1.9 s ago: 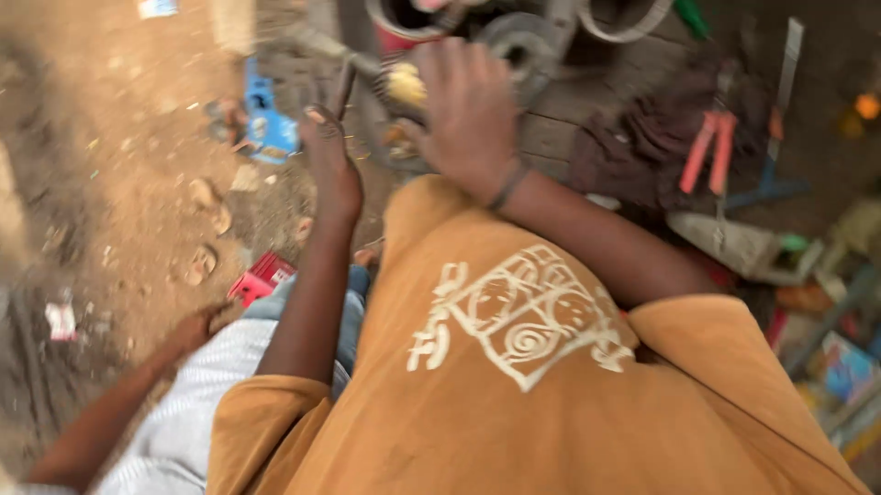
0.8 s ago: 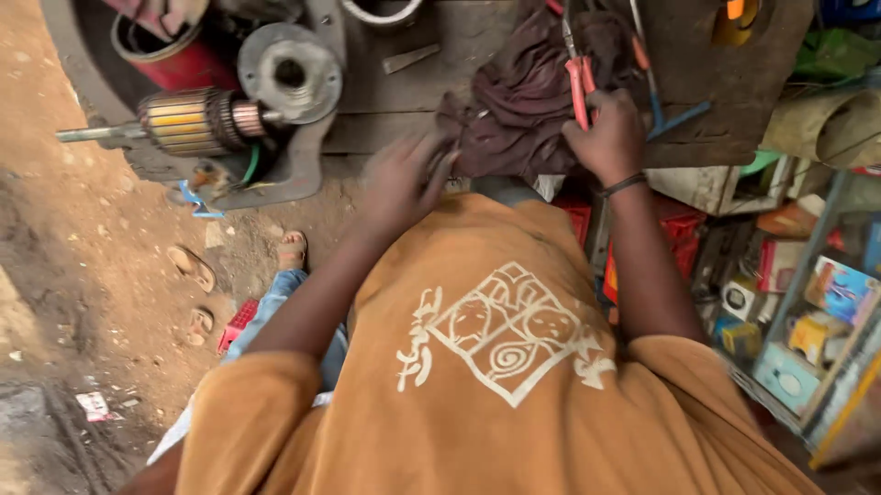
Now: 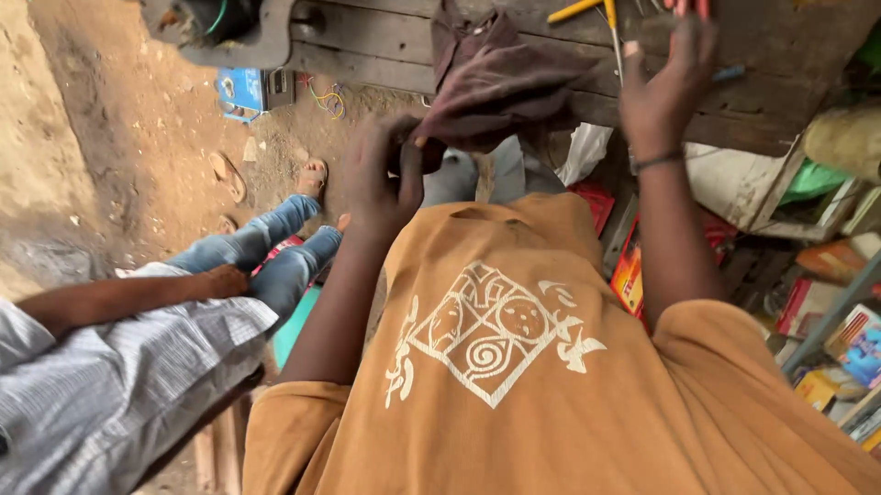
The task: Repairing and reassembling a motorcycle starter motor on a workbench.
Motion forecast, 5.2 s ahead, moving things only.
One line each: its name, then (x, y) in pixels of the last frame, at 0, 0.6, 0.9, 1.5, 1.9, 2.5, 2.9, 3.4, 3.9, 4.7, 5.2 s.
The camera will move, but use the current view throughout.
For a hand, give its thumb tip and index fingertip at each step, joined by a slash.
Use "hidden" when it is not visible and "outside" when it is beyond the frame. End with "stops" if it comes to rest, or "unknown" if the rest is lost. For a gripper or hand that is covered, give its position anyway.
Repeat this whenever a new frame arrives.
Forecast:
maroon cloth rag: (496, 83) (390, 70) (419, 70) (387, 58) (392, 64) (433, 36) (353, 34) (421, 30) outside (275, 150) (309, 74)
red-handled pliers: (692, 7) outside stops
left hand: (415, 138)/(415, 123) (419, 141)/(414, 80) (478, 213)/(506, 163) (290, 151)/(349, 74) (170, 89)/outside (145, 95)/outside (166, 116)/(273, 9) (192, 18)/outside (362, 14)/outside (169, 195)/(297, 88) (309, 195)/(392, 140)
right hand: (628, 54)/(651, 29) (396, 86)/(387, 65) (368, 93)/(366, 56) (345, 108)/(338, 30) (390, 58)/(392, 1) (381, 3)/outside outside (409, 27)/outside (381, 8)/outside (207, 141)/(194, 124) (241, 122)/(220, 138)

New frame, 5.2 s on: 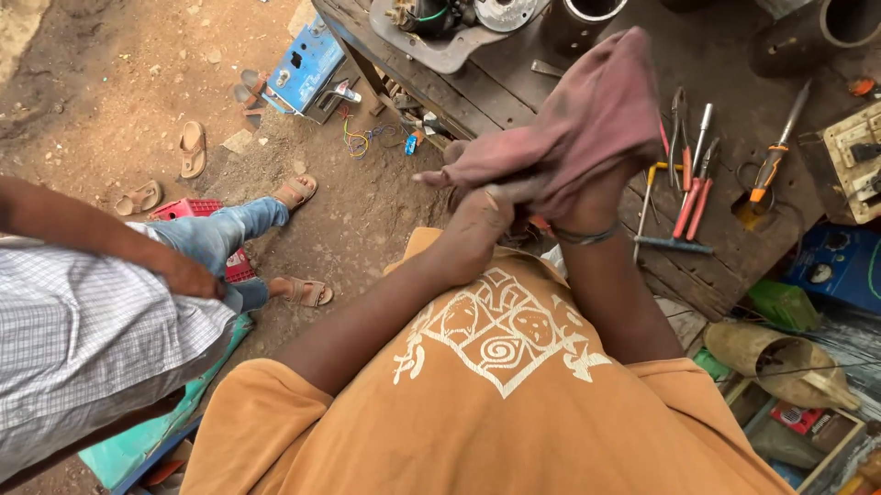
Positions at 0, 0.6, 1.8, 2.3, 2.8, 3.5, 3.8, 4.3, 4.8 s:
maroon cloth rag: (578, 131) (569, 157) (567, 137) (591, 159) (552, 168) (541, 188) (554, 170) (558, 198) (578, 178)
left hand: (502, 192)/(538, 199) (485, 159)/(575, 157) (521, 183)/(541, 80) (484, 183)/(560, 118) (425, 110)/(561, 107) (459, 100)/(553, 128) (493, 103)/(565, 135) (492, 93)/(580, 144) (575, 158)/(572, 147)
right hand: (565, 126)/(517, 120) (598, 120)/(560, 86) (529, 120)/(530, 74) (619, 135)/(582, 92) (626, 171)/(609, 138) (579, 164)/(595, 121) (538, 170)/(566, 133) (534, 173)/(557, 143) (544, 153)/(573, 115)

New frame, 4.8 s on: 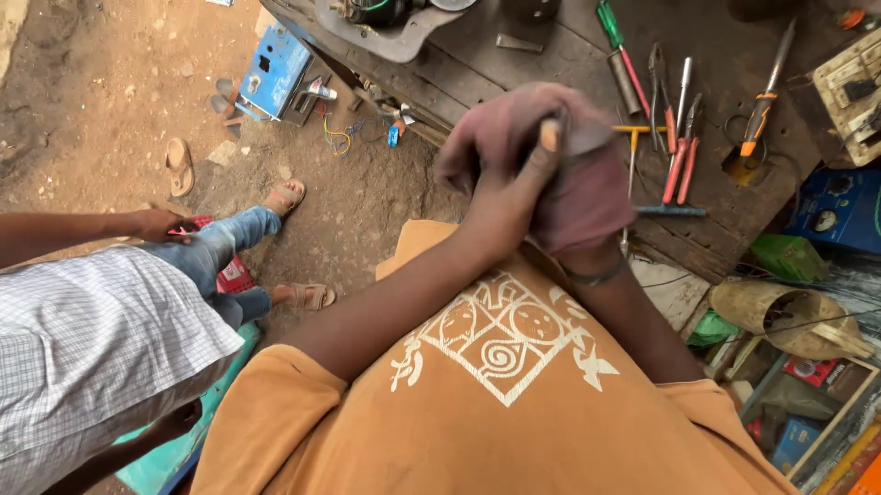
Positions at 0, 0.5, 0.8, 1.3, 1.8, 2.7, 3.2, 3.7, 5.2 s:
copper-wound starter armature with steel shaft: hidden hidden hidden hidden outside outside (311, 8) (309, 9) (560, 276)
maroon cloth rag: (557, 158) (615, 138) (631, 117) (604, 97) (563, 100) (464, 61) (464, 61) (464, 61) (508, 116)
left hand: (548, 140)/(550, 117) (530, 167)/(536, 135) (502, 159)/(513, 152) (453, 112)/(478, 116) (394, 75)/(397, 63) outside outside/(220, 2) (221, 95)/(235, 97) (493, 188)/(501, 175)
right hand: (511, 142)/(539, 92) (587, 104)/(654, 70) (659, 87)/(667, 74) (639, 89)/(610, 79) (612, 95)/(587, 83) (379, 98)/(396, 97) (259, 23)/outside (256, 18)/outside (577, 274)/(576, 253)

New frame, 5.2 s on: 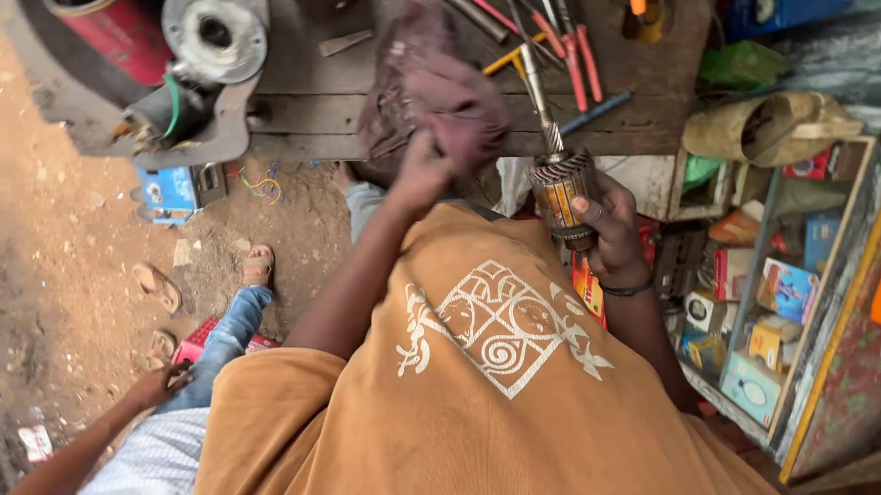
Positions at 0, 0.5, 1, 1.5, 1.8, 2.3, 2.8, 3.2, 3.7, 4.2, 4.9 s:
copper-wound starter armature with steel shaft: (566, 197) (497, 181) (467, 176) (469, 171) (459, 150) (485, 179) (452, 162) (457, 141) (445, 199) (454, 122) (479, 144)
maroon cloth rag: (434, 99) (409, 103) (341, 96) (332, 48) (318, 48) (330, 54) (350, 37) (307, 32) (322, 51) outside outside
left hand: (461, 157)/(462, 140) (452, 137)/(450, 92) (413, 109)/(405, 77) (396, 85)/(383, 14) (380, 74)/(383, 48) (394, 91)/outside (367, 46)/(382, 13) (328, 37)/(339, 9) outside outside outside
right hand: (578, 199)/(567, 175) (534, 162)/(460, 180) (442, 192)/(448, 159) (481, 156)/(417, 151) (422, 190)/(440, 137) (520, 143)/(411, 189) (443, 180)/(423, 152) (408, 190)/(459, 97) (490, 163)/(372, 217) (393, 188)/(436, 90) (539, 119)/(420, 190)

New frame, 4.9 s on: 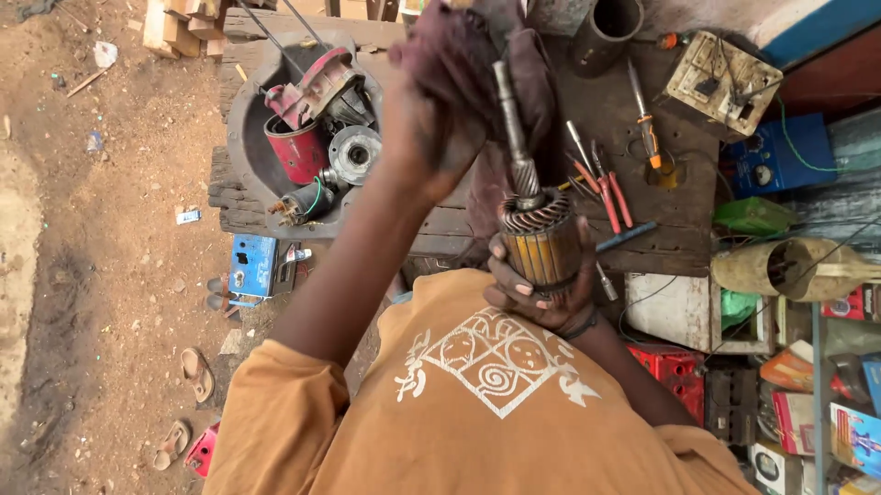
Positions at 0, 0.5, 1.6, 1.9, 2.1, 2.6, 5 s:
copper-wound starter armature with steel shaft: (542, 242) (549, 235) (538, 232) (540, 236) (536, 234) (538, 229) (566, 257)
maroon cloth rag: (475, 69) (497, 166) (483, 174) (486, 175) (483, 171) (486, 159) (549, 218)
left hand: (428, 38)/(484, 14) (503, 194)/(504, 144) (489, 186)/(487, 157) (509, 194)/(504, 151) (505, 184)/(501, 161) (484, 178)/(482, 150) (458, 204)/(459, 206)
right hand: (588, 212)/(504, 253) (598, 206)/(509, 234) (578, 218)/(513, 218) (590, 212)/(510, 226) (577, 222)/(513, 223) (562, 234)/(524, 216) (547, 290)/(584, 239)

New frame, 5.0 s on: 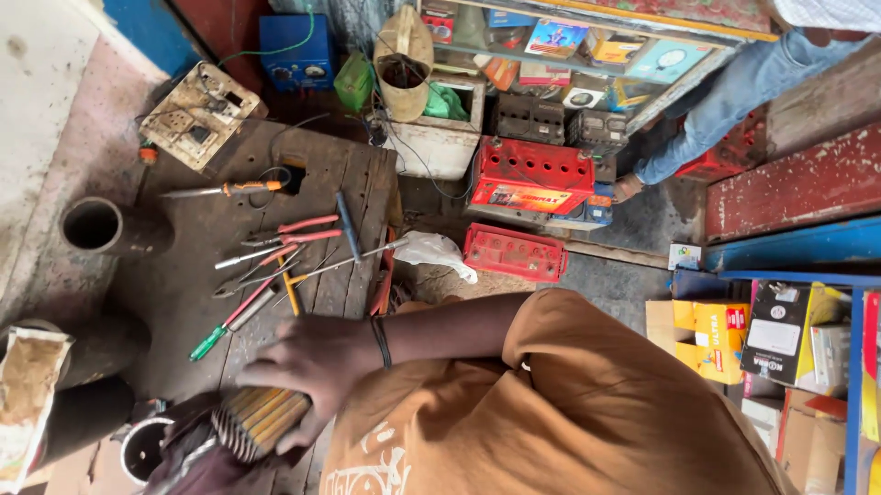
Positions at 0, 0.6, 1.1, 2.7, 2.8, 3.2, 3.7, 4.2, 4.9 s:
copper-wound starter armature with steel shaft: (262, 417) (336, 306) (316, 342) (288, 343) (293, 343) (300, 341) (299, 342) (276, 353) hidden
maroon cloth rag: (200, 454) (236, 400) (237, 439) stops
left hand: (205, 480)/(213, 471) (257, 402)/(257, 399) (325, 415)/(327, 407) unknown
right hand: (291, 447)/(250, 387) (341, 335)/(343, 305) (332, 358)/(324, 315) (307, 363)/(271, 326) (310, 363)/(274, 326) (318, 361)/(285, 322) (321, 358)/(283, 322) (292, 375)/(255, 348) (305, 331)/(282, 322)

